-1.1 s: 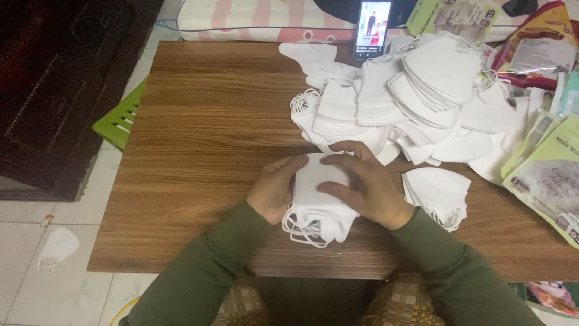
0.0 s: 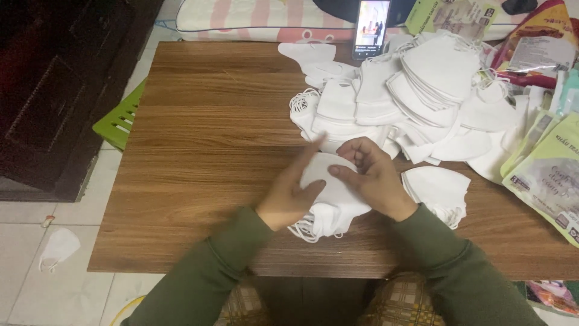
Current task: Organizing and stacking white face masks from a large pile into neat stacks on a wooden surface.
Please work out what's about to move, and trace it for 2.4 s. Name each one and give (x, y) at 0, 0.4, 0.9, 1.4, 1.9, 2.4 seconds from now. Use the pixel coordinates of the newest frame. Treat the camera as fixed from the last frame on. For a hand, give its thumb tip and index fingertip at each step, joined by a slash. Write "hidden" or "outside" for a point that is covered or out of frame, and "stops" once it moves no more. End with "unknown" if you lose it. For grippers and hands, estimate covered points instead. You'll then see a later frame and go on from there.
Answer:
small bunch of white face masks: (327, 183) (278, 141) (280, 147) (302, 164) (306, 168) (306, 170)
stack of white face masks: (327, 216) (327, 216) (336, 202) (371, 201) (371, 203) (377, 218)
left hand: (325, 181)/(325, 137) (261, 141)/(262, 120) (268, 142)/(273, 129) (290, 154)/(296, 145) (298, 160)/(304, 152) (305, 164)/(309, 155)
right hand: (330, 171)/(338, 154) (343, 178)/(338, 169) (335, 220)/(329, 206) (379, 194)/(380, 168) (378, 193)/(383, 175) (365, 172)/(364, 165)

